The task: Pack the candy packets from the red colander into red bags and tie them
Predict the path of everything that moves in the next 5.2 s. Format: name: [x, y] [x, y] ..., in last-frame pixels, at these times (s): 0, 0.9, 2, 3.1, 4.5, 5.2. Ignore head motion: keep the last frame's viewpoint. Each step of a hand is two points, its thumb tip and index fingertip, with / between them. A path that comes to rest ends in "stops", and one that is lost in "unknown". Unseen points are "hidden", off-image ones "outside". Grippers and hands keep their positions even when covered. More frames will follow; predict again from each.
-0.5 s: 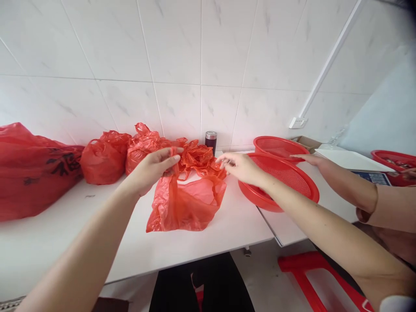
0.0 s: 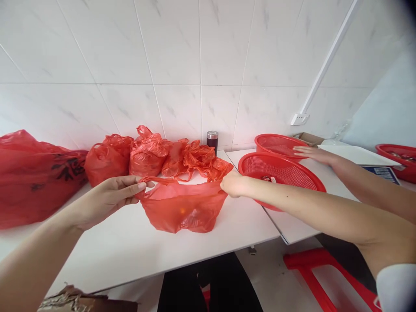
small red plastic bag of candy: [184, 206] [189, 190] [182, 207] [185, 211] [189, 205] [192, 214]
left hand: [146, 183]/[151, 184] [135, 159]/[145, 151] [189, 185]/[188, 196] [156, 205]/[159, 215] [177, 192]/[173, 196] [182, 200]/[184, 207]
right hand: [234, 191]/[230, 193] [215, 157]/[201, 140] [192, 193]/[192, 188] [209, 166]/[209, 180] [200, 195]/[203, 196] [205, 200]/[204, 198]

